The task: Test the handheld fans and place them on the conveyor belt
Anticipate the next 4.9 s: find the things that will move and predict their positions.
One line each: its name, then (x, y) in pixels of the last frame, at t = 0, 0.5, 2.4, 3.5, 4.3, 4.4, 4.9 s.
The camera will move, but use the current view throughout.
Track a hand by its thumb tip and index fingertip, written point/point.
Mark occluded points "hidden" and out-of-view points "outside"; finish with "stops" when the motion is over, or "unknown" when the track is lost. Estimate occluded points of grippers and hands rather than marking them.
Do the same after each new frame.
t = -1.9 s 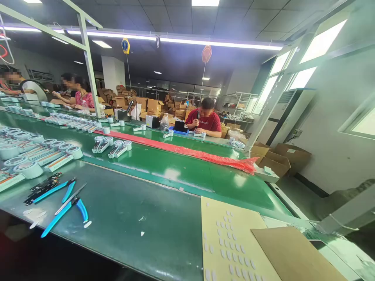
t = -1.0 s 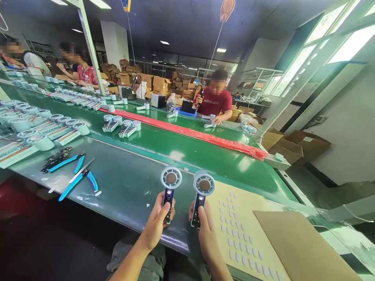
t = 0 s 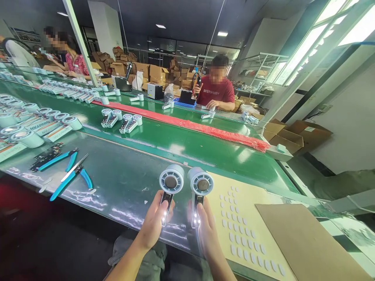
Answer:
light blue handheld fan: (168, 193) (170, 187) (206, 125) (213, 128) stops
light blue handheld fan: (199, 195) (193, 191) (213, 126) (220, 129) stops
light blue handheld fan: (126, 123) (126, 123) (126, 123) (154, 136) (151, 228) (154, 233) (159, 249)
light blue handheld fan: (134, 123) (134, 123) (134, 123) (165, 142) (179, 243) (184, 251) (188, 266)
right hand: (199, 203)/(194, 196) (188, 208)/(194, 192) (207, 128)/(214, 131) (179, 206)/(175, 201) (185, 270)/(179, 256) (192, 272)/(183, 265) (190, 279)/(183, 262)

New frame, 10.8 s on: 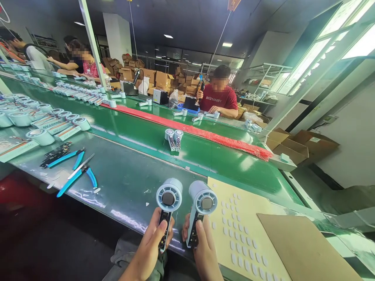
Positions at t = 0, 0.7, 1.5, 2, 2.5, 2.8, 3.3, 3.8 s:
light blue handheld fan: (166, 212) (163, 207) (172, 196) (171, 196) (170, 197) (171, 196) (171, 198) (177, 197)
light blue handheld fan: (199, 212) (201, 208) (192, 196) stops
small white oval sticker: hidden hidden hidden hidden hidden (210, 183) (194, 175) hidden
left hand: (165, 218)/(171, 217) (161, 216)/(168, 213) (177, 210)/(175, 205) (177, 211)/(174, 205) (176, 212)/(173, 206) (176, 213)/(173, 206) (175, 214)/(173, 207) (180, 210)/(178, 210)
right hand: (199, 219)/(189, 223) (199, 218)/(191, 218) (204, 207)/(206, 196) (227, 205)/(223, 204) (227, 204)/(224, 203) (213, 182)/(212, 184) (193, 173)/(195, 175) (195, 176)/(195, 176)

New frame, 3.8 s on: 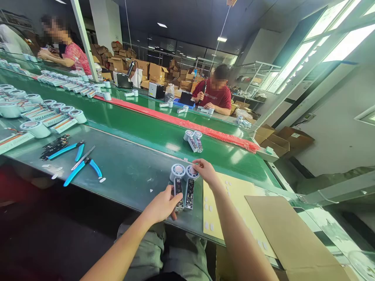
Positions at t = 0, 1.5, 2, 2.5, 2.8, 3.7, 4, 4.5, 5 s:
light blue handheld fan: (178, 183) hidden (212, 129) stops
light blue handheld fan: (191, 184) hidden (218, 130) stops
light blue handheld fan: (190, 140) (190, 140) (190, 140) (205, 126) (194, 135) (163, 219) (162, 221) (165, 220) (167, 220)
light blue handheld fan: (198, 140) (198, 140) (198, 140) (219, 119) (206, 156) (187, 230) stops

